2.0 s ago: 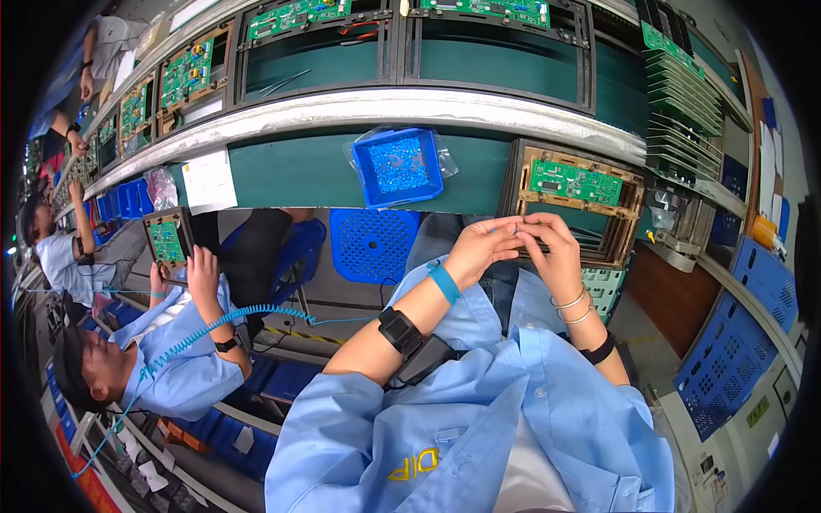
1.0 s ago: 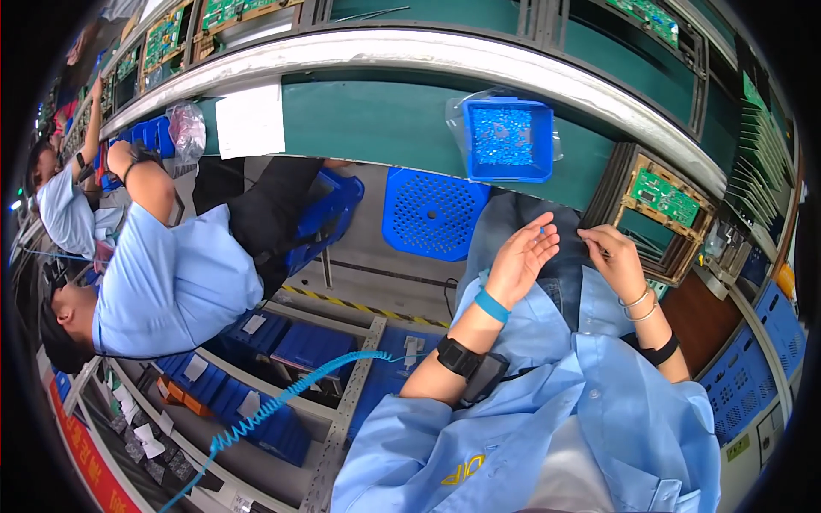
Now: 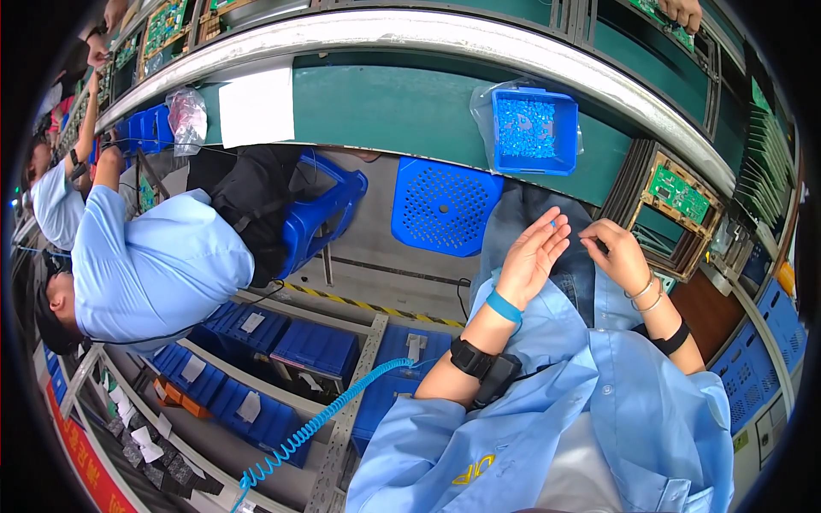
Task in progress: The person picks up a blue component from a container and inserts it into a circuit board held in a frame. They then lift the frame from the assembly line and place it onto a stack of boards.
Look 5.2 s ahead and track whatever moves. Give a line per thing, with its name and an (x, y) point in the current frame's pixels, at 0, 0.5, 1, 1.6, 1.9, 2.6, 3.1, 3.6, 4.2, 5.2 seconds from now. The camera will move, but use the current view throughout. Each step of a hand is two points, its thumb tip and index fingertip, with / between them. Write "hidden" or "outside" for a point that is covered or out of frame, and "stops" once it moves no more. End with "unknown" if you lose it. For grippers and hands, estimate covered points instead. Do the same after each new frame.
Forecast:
small blue component: (581, 237) (590, 230) (682, 208) (690, 205) (690, 203) (690, 208) (686, 208) hidden hidden hidden
small blue component: hidden hidden hidden hidden hidden (594, 204) (597, 204) (624, 223) (627, 227) (686, 213)
left hand: (547, 226)/(554, 210) (555, 220)/(562, 206) (559, 187)/(559, 175) (589, 191)/(586, 183) (578, 192)/(575, 183) (592, 199)/(592, 195) (596, 204)/(595, 200) (619, 220)/(619, 216) (618, 226)/(618, 226) (598, 204)/(597, 200)
right hand: (590, 243)/(587, 236) (601, 239)/(596, 231) (679, 217)/(678, 211) (688, 210)/(689, 208) (690, 209)/(689, 207) (689, 212)/(688, 215) (688, 213)/(687, 216) (681, 222)/(685, 216) (635, 232)/(631, 231) (687, 216)/(688, 220)

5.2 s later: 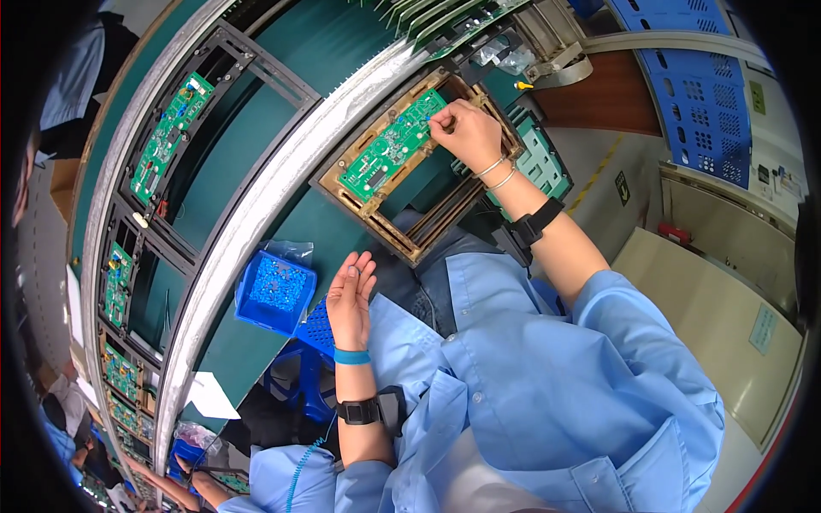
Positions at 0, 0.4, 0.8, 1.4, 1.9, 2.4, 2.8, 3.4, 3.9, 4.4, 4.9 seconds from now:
small blue component: hidden hidden (364, 260) (363, 261) (384, 255) (421, 121) (419, 117) (423, 119) stops
small blue component: hidden hidden hidden hidden hidden (365, 270) (358, 273) (358, 266) (361, 265) (360, 264) (385, 260)
left hand: (350, 269)/(355, 253) (354, 268)/(359, 254) (357, 266)/(365, 260) (358, 266)/(366, 261) (375, 260)/(383, 255) (369, 267)/(372, 245) (362, 270)/(365, 249) (359, 266)/(367, 251) (362, 266)/(370, 253) (362, 265)/(373, 253) (389, 263)/(398, 252)
right hand: (435, 124)/(442, 124) (436, 121)/(444, 123) (434, 122)/(440, 119) (430, 122)/(434, 117) (396, 246)/(392, 235) (427, 125)/(428, 118) (427, 117)/(427, 111) (430, 118)/(429, 112) (432, 116)/(429, 111) (432, 119)/(429, 114) (403, 249)/(400, 242)

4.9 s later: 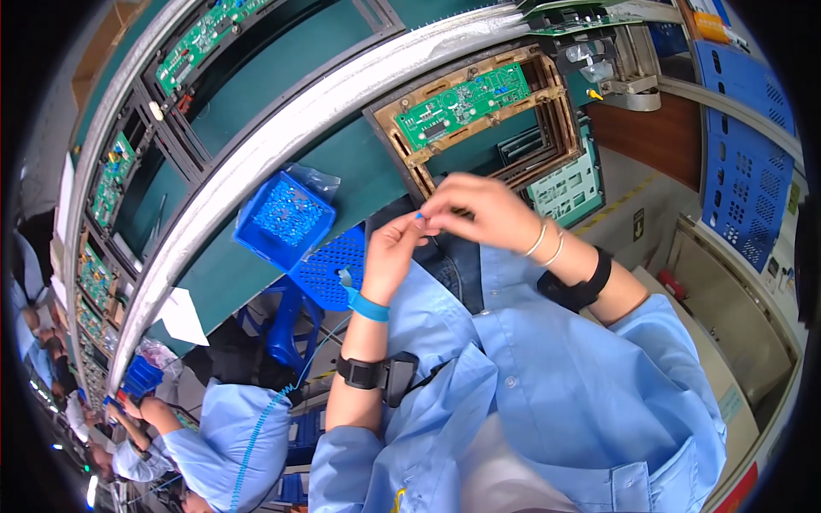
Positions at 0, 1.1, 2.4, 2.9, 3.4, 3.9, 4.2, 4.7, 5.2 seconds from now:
small blue component: (419, 217) (493, 108) (499, 96) (503, 96) (498, 98) (495, 93) (499, 106) (500, 91) (500, 91)
left hand: (421, 221)/(431, 213) (286, 218)/(286, 216) (310, 210)/(305, 211) (300, 208)/(292, 211) (295, 209)/(290, 209) (413, 210)/(394, 198) (435, 201)/(413, 204) (431, 191)/(409, 205) (428, 188)/(410, 200)
right hand: (445, 210)/(444, 202) (502, 108)/(503, 107) (502, 96)/(523, 98) (501, 97)/(522, 97) (500, 101)/(510, 97) (499, 98)/(507, 92) (504, 102)/(511, 98) (566, 124)/(570, 111) (575, 123)/(577, 111)

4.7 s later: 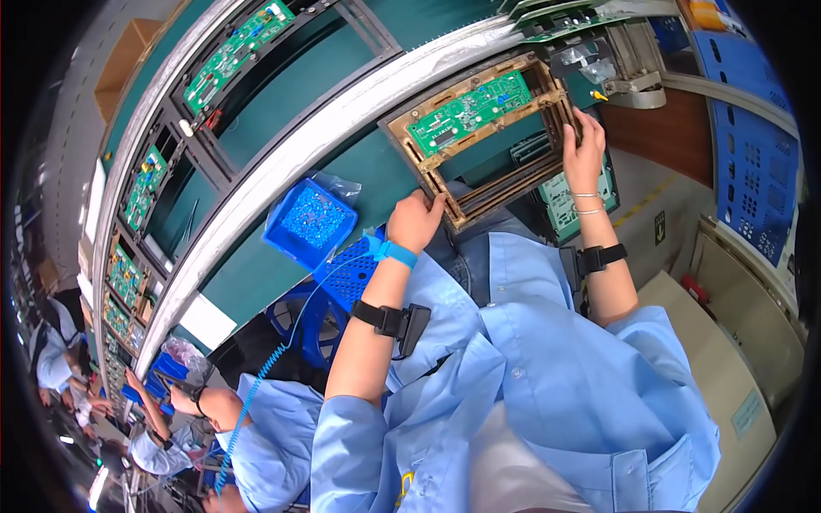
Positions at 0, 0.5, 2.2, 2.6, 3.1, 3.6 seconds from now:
brown carrier frame with green circuit board: (481, 139) (486, 137) (310, 72) (322, 67) (292, 86) (296, 80)
left hand: (443, 196)/(424, 210) (441, 193)/(424, 205) (255, 173)/(252, 189) unknown
right hand: (567, 125)/(571, 112) (579, 124)/(580, 111) (432, 34)/(429, 16) (427, 33)/(423, 15) stops

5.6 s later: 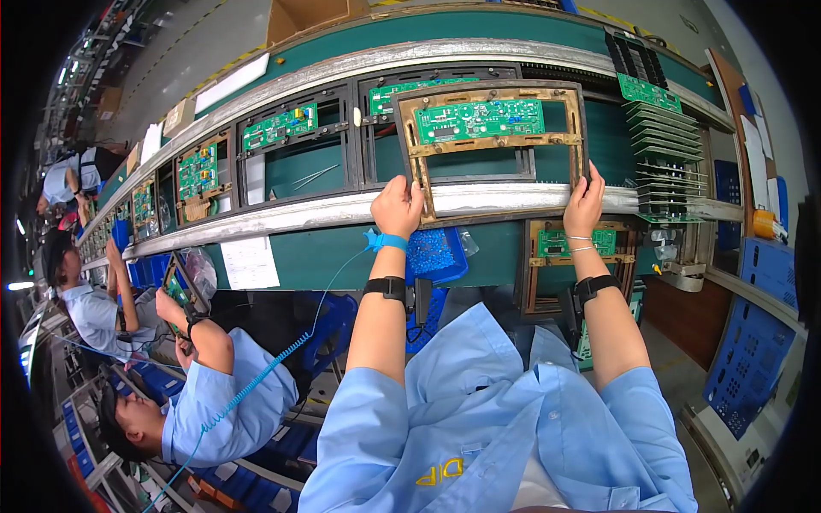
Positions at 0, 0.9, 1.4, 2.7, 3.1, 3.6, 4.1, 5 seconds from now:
brown carrier frame with green circuit board: (491, 149) (487, 143) (490, 147) (567, 199) (548, 156) (543, 134) (545, 130) (552, 133)
left hand: (416, 183)/(406, 196) (410, 182)/(398, 196) (412, 182)/(402, 194) (517, 184)/(519, 163) (503, 185)/(499, 171) (482, 186)/(484, 144) (493, 184)/(491, 146) (489, 178)/(489, 147)
right hand: (584, 178)/(590, 162) (579, 178)/(585, 164) (584, 179)/(590, 165) (636, 219)/(620, 233) (627, 168)/(616, 184) (617, 141)/(608, 155) (617, 137)/(608, 150) (591, 148)/(610, 132)

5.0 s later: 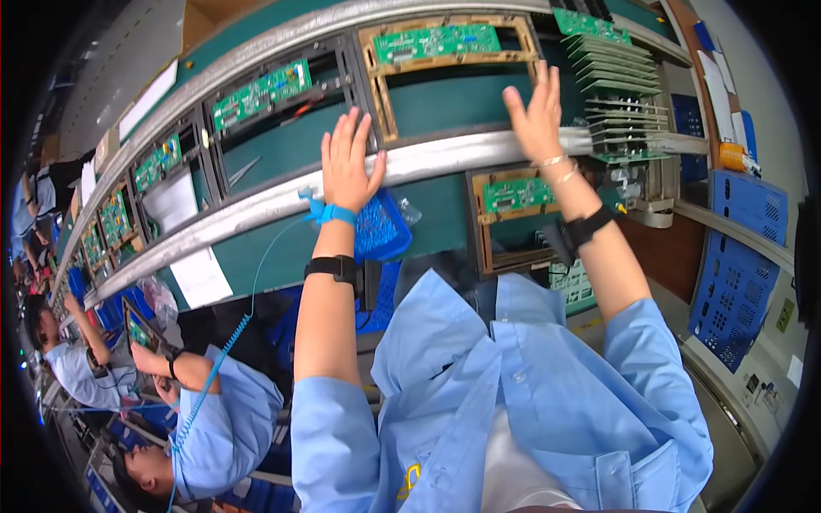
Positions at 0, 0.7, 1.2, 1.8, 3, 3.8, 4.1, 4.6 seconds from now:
small blue component: hidden hidden hidden hidden hidden (483, 245) (487, 253) (569, 187)
left hand: (378, 152)/(369, 117) (376, 232)/(369, 223) (364, 235)/(365, 233) (364, 228)/(363, 218) (372, 230)/(372, 220) (478, 249)/(478, 240) (484, 256)/(483, 247) (452, 246)/(453, 232)
right hand: (510, 91)/(538, 67) (380, 229)/(377, 217) (380, 235)/(378, 234) (540, 179)/(536, 172) (553, 179)/(555, 174) (491, 255)/(486, 250) (495, 254)/(491, 254) (566, 188)/(575, 179)

